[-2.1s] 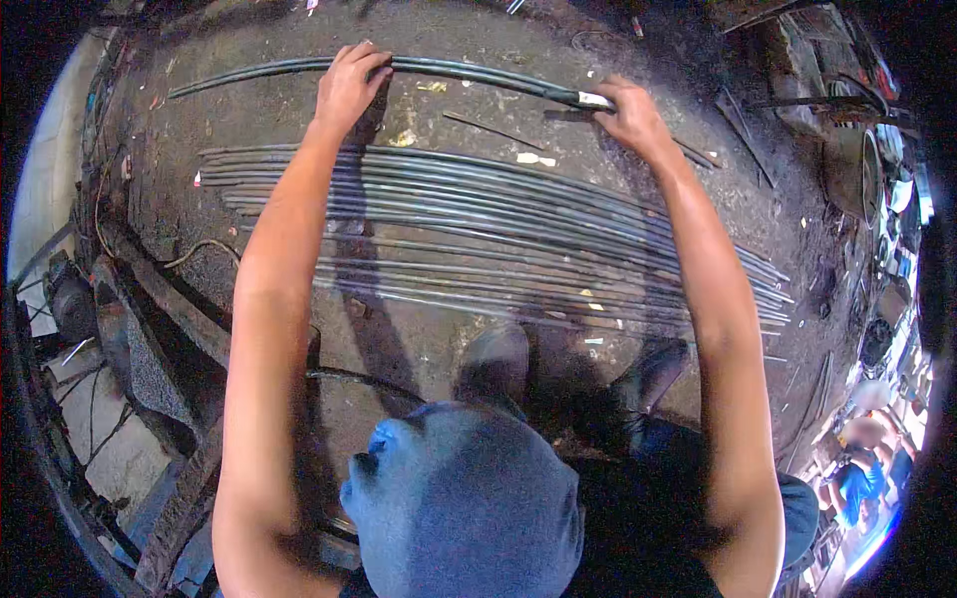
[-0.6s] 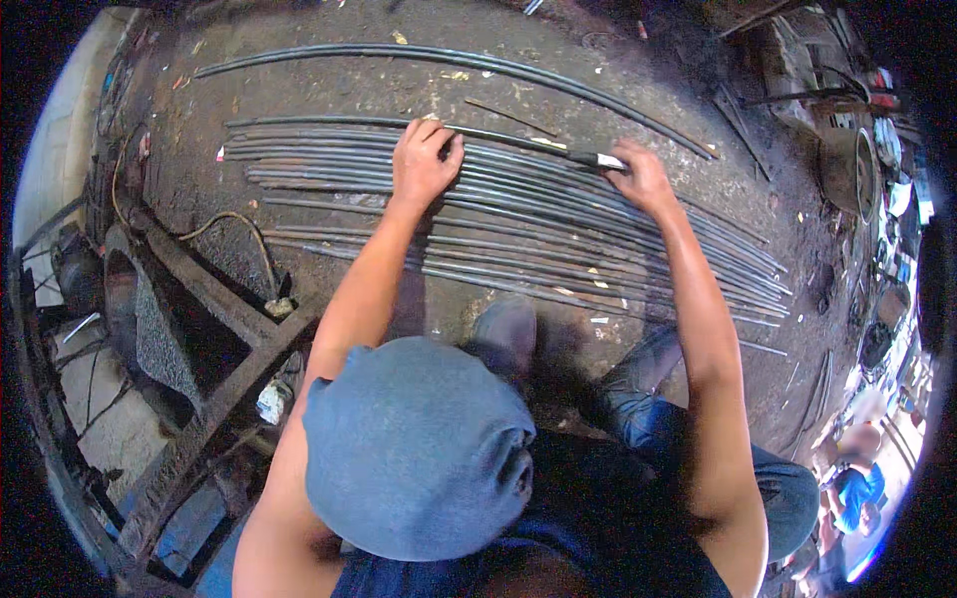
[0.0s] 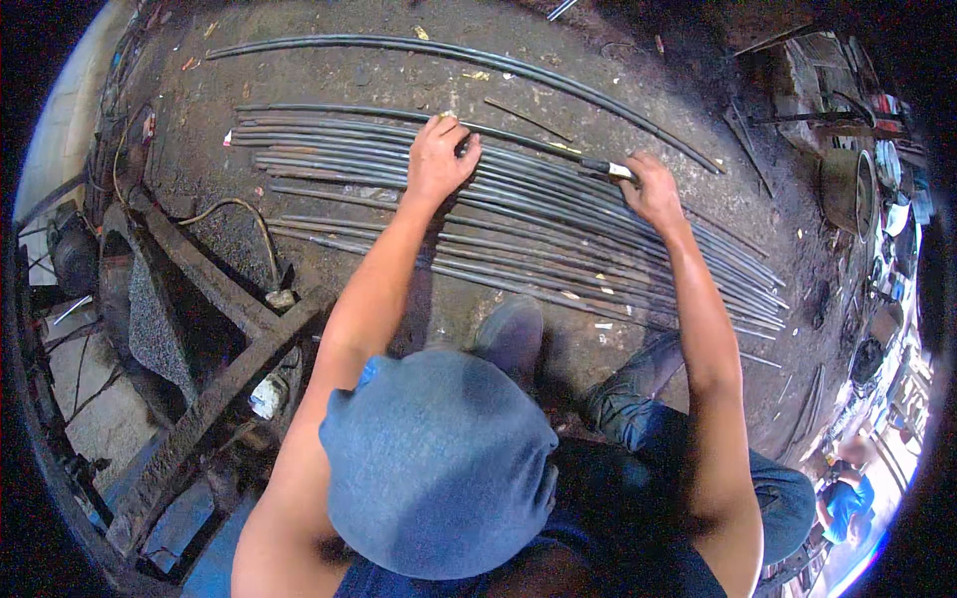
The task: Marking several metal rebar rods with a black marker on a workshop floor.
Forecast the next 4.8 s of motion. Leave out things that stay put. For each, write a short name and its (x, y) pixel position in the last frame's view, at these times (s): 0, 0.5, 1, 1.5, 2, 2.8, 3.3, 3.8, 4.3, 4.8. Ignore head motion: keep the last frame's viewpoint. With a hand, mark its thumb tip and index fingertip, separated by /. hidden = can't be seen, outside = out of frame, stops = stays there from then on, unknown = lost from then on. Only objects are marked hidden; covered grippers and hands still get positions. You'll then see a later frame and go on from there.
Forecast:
white marker with black cap: (607, 167) (666, 179) (734, 214) (615, 135) (571, 125) (646, 150) (580, 114) (510, 93) (510, 90) (526, 74)
long steel rod: (520, 139) (571, 140) (613, 156) (628, 161) (643, 164) (668, 179) (654, 169) stops
short thin metal rod: (528, 120) (528, 120) (528, 120) (528, 120) (528, 120) (528, 120) (531, 90) (477, 88) (481, 88) (506, 88)
left hand: (477, 137)/(468, 136) (475, 137)/(467, 131) (474, 132)/(467, 113) (470, 132)/(460, 113) (469, 131)/(452, 111) (472, 126)/(455, 103) (474, 127)/(458, 103) (475, 129)/(457, 101) stops
right hand: (625, 183)/(622, 167) (676, 195)/(675, 176) (728, 223)/(738, 215) (619, 149)/(620, 124) (585, 142)/(580, 123) (646, 171)/(649, 149) (585, 127)/(583, 110) (528, 107)/(522, 90) (524, 105)/(517, 88) (527, 90)/(527, 75)

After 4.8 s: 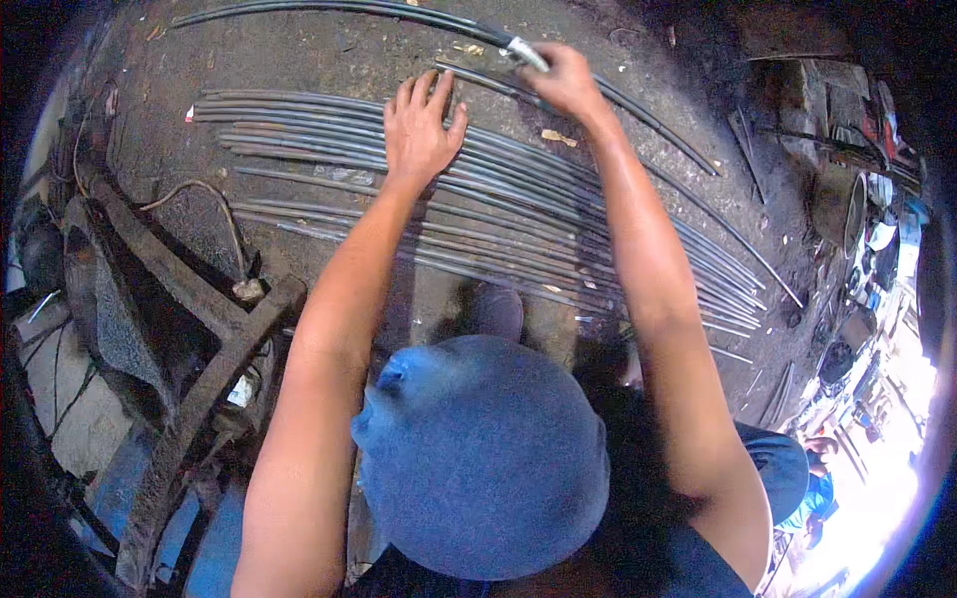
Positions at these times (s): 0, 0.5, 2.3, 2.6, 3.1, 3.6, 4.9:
white marker with black cap: (519, 49) (607, 102) (594, 85) (589, 87) (594, 91) (586, 97) (568, 134)
long steel rod: (653, 166) (655, 171) (640, 161) (638, 160) (639, 160) (641, 161) (632, 157)
short thin metal rod: (505, 73) (494, 80) (483, 75) stops
left hand: (460, 104)/(448, 71) (499, 99)/(502, 73) (503, 102)/(518, 84) stops
right hand: (519, 68)/(520, 50) (571, 90)/(570, 85) (543, 82)/(550, 86) (539, 87)/(545, 92) (543, 88)/(550, 93) (537, 95)/(548, 96) (535, 112)/(549, 109)

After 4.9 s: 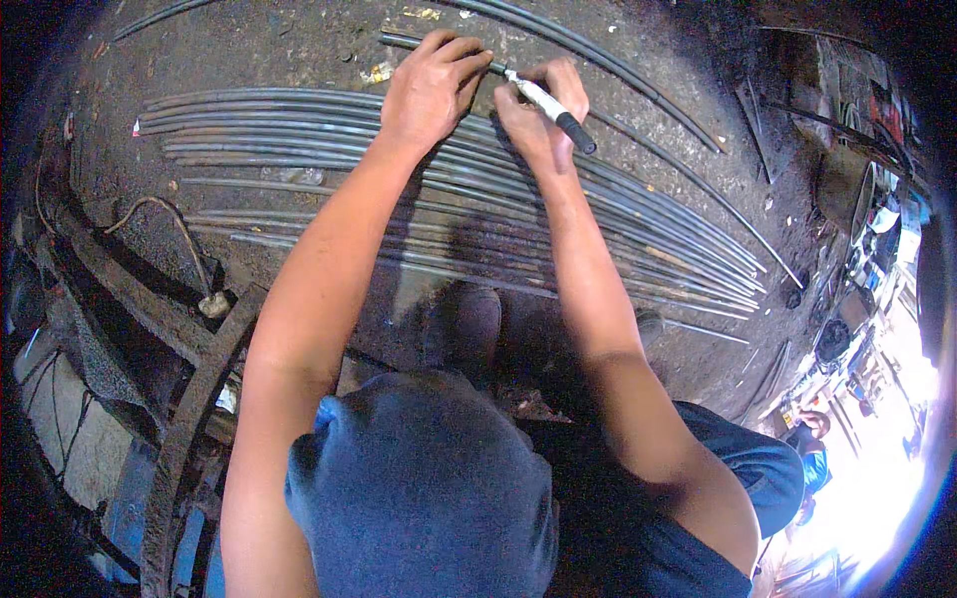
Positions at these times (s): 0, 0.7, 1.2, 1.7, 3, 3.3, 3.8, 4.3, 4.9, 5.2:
white marker with black cap: (550, 108) (549, 108) (587, 74) (579, 42) (583, 45) (580, 43) (636, 124) (634, 142) (603, 96) (640, 137)
long steel rod: (628, 135) (628, 132) (630, 134) (628, 134) (632, 136) (631, 136) (633, 134) (633, 132) (557, 80) (564, 80)
short thin metal rod: (444, 46) (442, 45) (443, 44) (442, 47) (444, 45) (443, 43) (440, 49) (442, 50) (427, 60) (437, 62)
left hand: (474, 77)/(489, 52) (477, 73)/(487, 55) (478, 75)/(489, 53) (479, 72)/(486, 55) (480, 68)/(483, 53) (479, 68)/(482, 53) (464, 67)/(472, 44) (470, 59)/(477, 44) (450, 54)/(453, 33) (460, 54)/(460, 34)
right hand: (510, 83)/(527, 79) (507, 83)/(524, 82) (534, 62)/(542, 63) (521, 47)/(533, 50) (524, 47)/(534, 52) (520, 48)/(531, 52) (612, 107)/(617, 83) (617, 124)/(619, 107) (585, 89)/(589, 60) (623, 116)/(631, 101)

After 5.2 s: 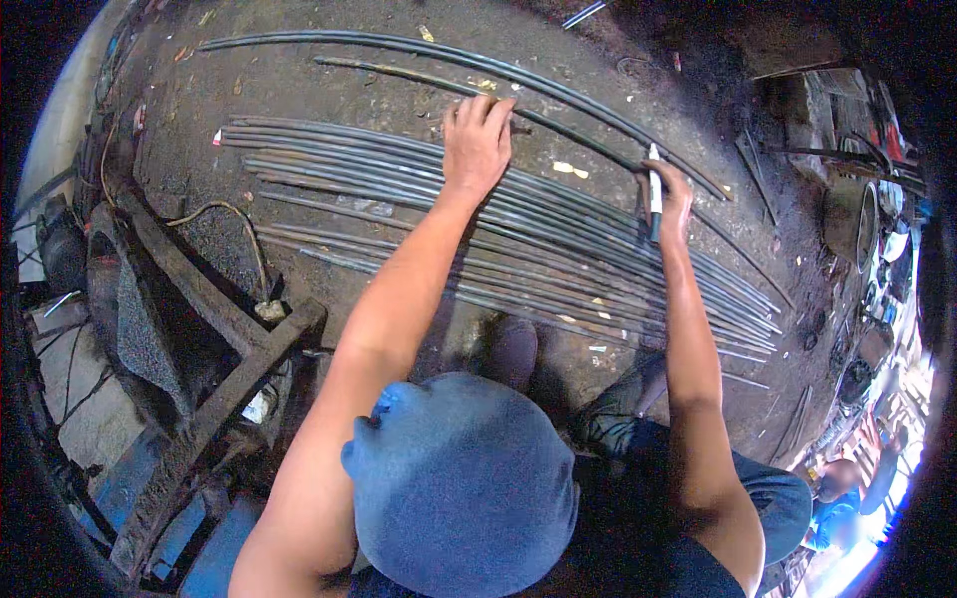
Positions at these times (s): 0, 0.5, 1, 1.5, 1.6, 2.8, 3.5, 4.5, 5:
white marker with black cap: (655, 191) (568, 168) (569, 166) (636, 203) (650, 204) (667, 165) (574, 102) (571, 101) (632, 136)
long steel rod: (591, 145) (536, 138) (548, 141) (579, 157) (589, 158) (636, 188) stops
short thin metal rod: (490, 126) (469, 118) (460, 119) (456, 120) (458, 120) (444, 101) (443, 108) (440, 114) (440, 103)
left hand: (508, 120)/(509, 103) (497, 113)/(491, 96) (493, 105)/(486, 95) (491, 106)/(485, 95) (491, 107)/(485, 95) (476, 104)/(450, 93) (484, 112)/(451, 101) (479, 108)/(449, 97) (453, 101)/(447, 90)
right hand: (640, 174)/(646, 160) (574, 157)/(568, 136) (581, 162)/(572, 133) (645, 194)/(639, 173) (653, 197)/(650, 176) (632, 155)/(638, 142) (526, 111)/(538, 112) (526, 108)/(536, 111) (602, 123)/(598, 119)

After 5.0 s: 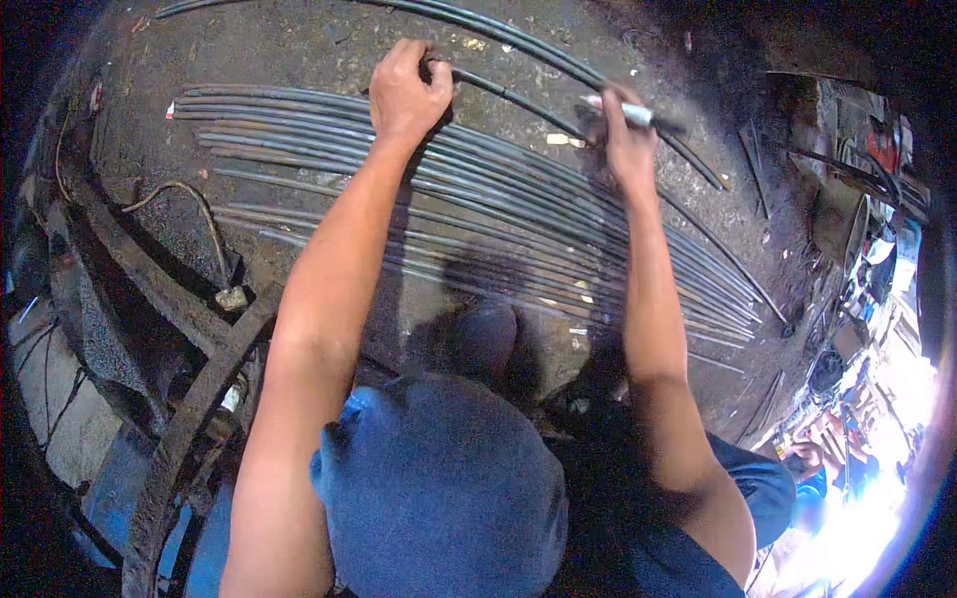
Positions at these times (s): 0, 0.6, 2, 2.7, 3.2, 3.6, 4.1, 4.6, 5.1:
white marker with black cap: (634, 114) (619, 158) (610, 146) (543, 81) (687, 214) (687, 213) (684, 197) stops
long steel rod: (628, 167) (620, 158) (513, 89) (507, 59) stops
short thin metal rod: (419, 63) (358, 41) (426, 46) (455, 32) (643, 164) (675, 171) (667, 168) stops
left hand: (434, 61)/(428, 48) (370, 50)/(363, 33) (423, 52)/(412, 36) (424, 48)/(418, 27) (612, 149)/(632, 143) (619, 142)/(633, 125) (621, 141)/(626, 125) (613, 136)/(621, 122) (613, 138)/(621, 121)
right hand: (603, 96)/(597, 90) (597, 145)/(603, 127) (595, 148)/(603, 111) (551, 77)/(555, 54) (683, 196)/(698, 185) (680, 200)/(700, 190) (673, 186)/(698, 178) (677, 183)/(698, 177) (688, 191)/(698, 179)

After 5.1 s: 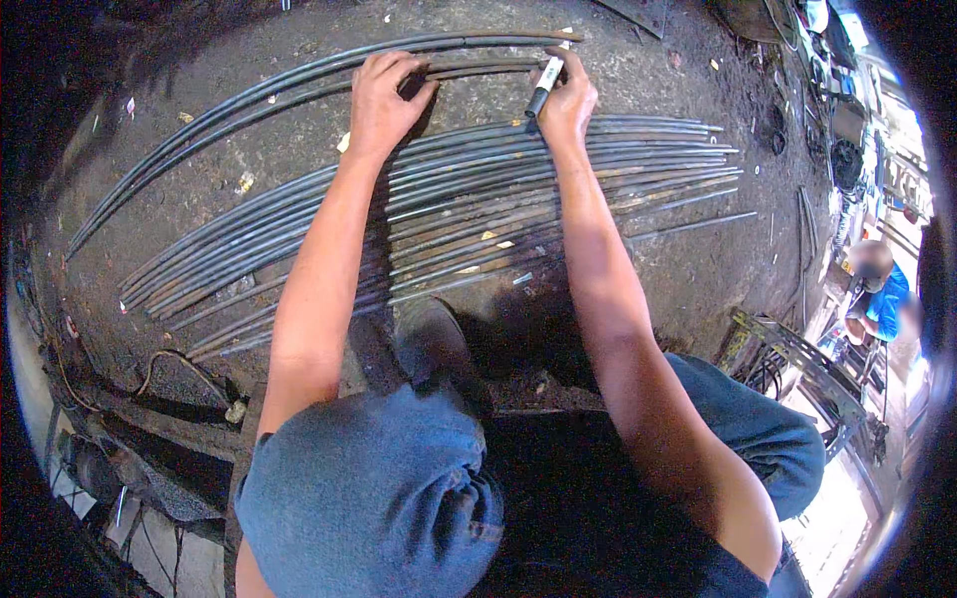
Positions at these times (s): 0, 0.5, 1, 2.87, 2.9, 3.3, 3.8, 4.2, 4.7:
white marker with black cap: (547, 81) (561, 78) (501, 32) (499, 38) (499, 38) (494, 31) (495, 38) stops
left hand: (431, 82)/(422, 63) (417, 89)/(406, 61) (412, 84)/(407, 69) stops
right hand: (549, 71)/(550, 52) (555, 65)/(562, 45) (451, 50)/(456, 40) (448, 54)/(457, 53) (448, 53)/(457, 53) (448, 49)/(456, 49) (446, 52)/(451, 53) (440, 60)/(454, 58) (440, 61)/(452, 60)

